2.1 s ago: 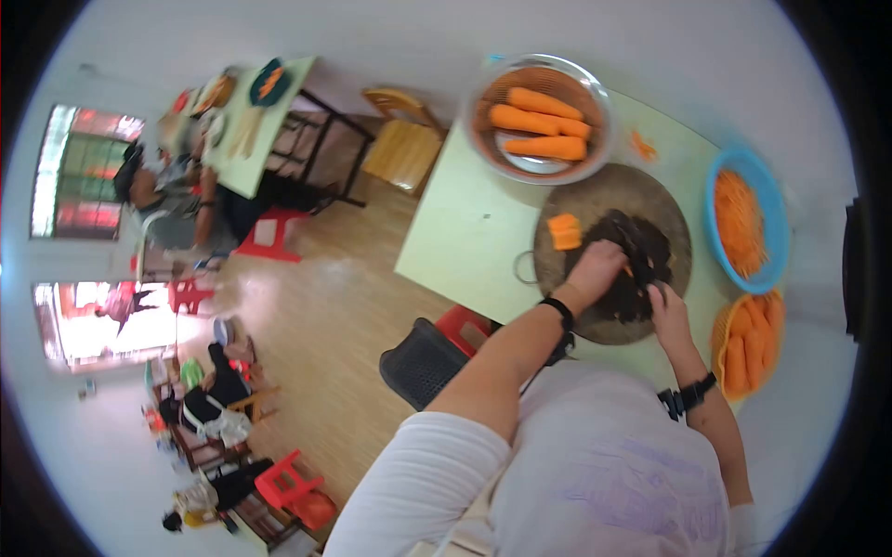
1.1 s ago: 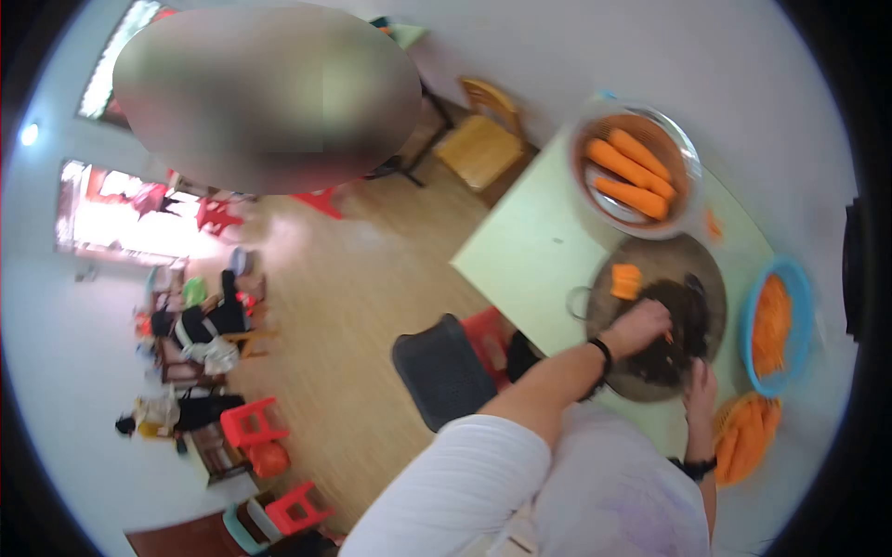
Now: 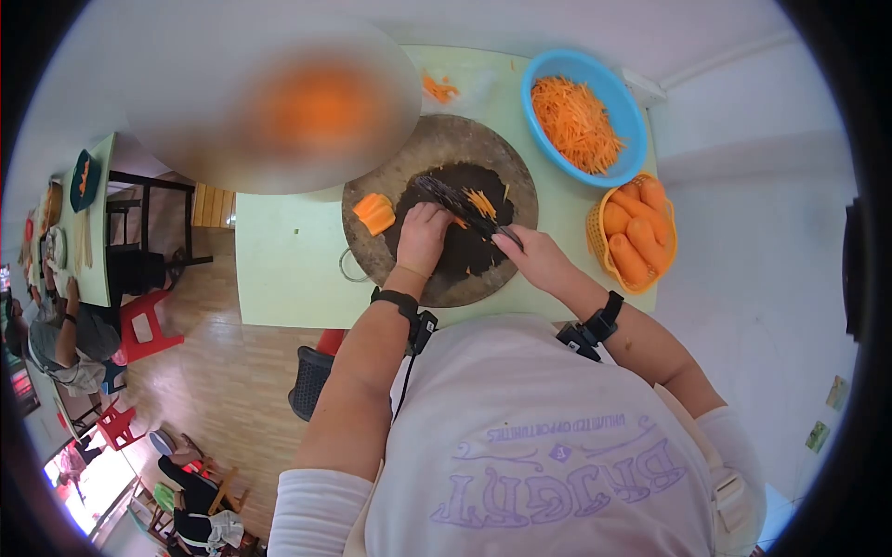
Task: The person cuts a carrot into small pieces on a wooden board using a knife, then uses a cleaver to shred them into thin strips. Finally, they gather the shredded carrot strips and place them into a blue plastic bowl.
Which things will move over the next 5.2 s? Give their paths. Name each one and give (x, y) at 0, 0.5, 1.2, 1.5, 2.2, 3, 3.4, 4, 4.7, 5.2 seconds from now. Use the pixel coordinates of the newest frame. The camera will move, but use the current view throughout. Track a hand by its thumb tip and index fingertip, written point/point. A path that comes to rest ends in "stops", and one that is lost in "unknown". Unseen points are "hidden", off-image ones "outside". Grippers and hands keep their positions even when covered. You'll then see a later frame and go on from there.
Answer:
dark cleaver: (461, 207) (461, 204) (457, 205) (460, 200) (457, 202) (460, 214) (478, 201) stops
stack of carrot slices: (379, 220) (379, 220) (379, 220) (379, 220) (379, 220) (389, 211) (377, 217) (378, 215) (380, 216) (462, 225)
left hand: (448, 223)/(450, 219) (448, 221)/(449, 217) (447, 220)/(449, 217) (446, 221)/(449, 216) (446, 223)/(450, 218) (394, 200)/(394, 193) (367, 214)/(357, 196) (375, 228)/(366, 203) (381, 229)/(377, 215) (460, 228)/(461, 209)
right hand: (496, 239)/(505, 242) (494, 237)/(501, 241) (487, 236)/(495, 238) (490, 230)/(494, 235) (487, 233)/(495, 240) (494, 240)/(500, 249) (510, 228)/(514, 238) stops

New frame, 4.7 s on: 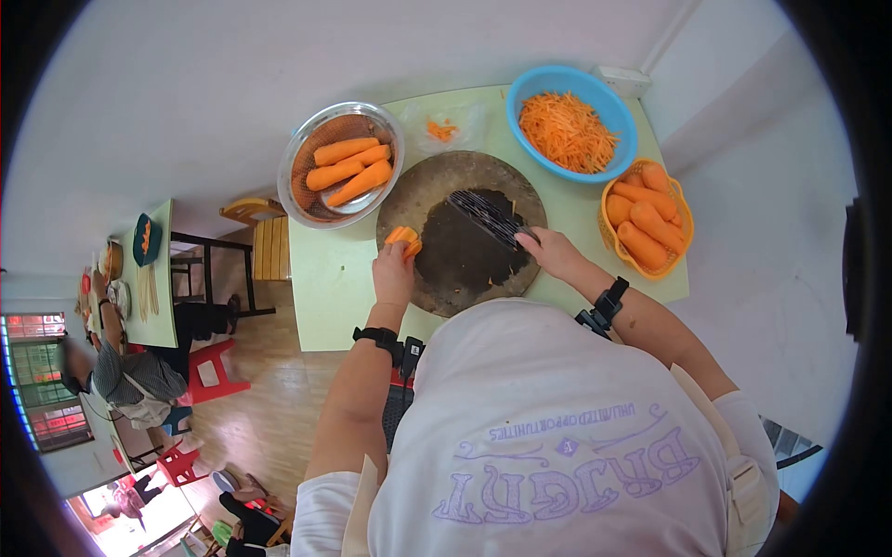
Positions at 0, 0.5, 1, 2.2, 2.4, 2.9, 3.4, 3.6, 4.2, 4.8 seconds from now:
stack of carrot slices: (410, 246) (480, 243) stops
left hand: (411, 256)/(405, 245) (476, 245)/(475, 229) (485, 247)/(472, 223) (475, 235)/(473, 230) stops
right hand: (517, 235)/(526, 246) (516, 237)/(526, 244) (515, 238)/(526, 246) (506, 248)/(519, 250) stops

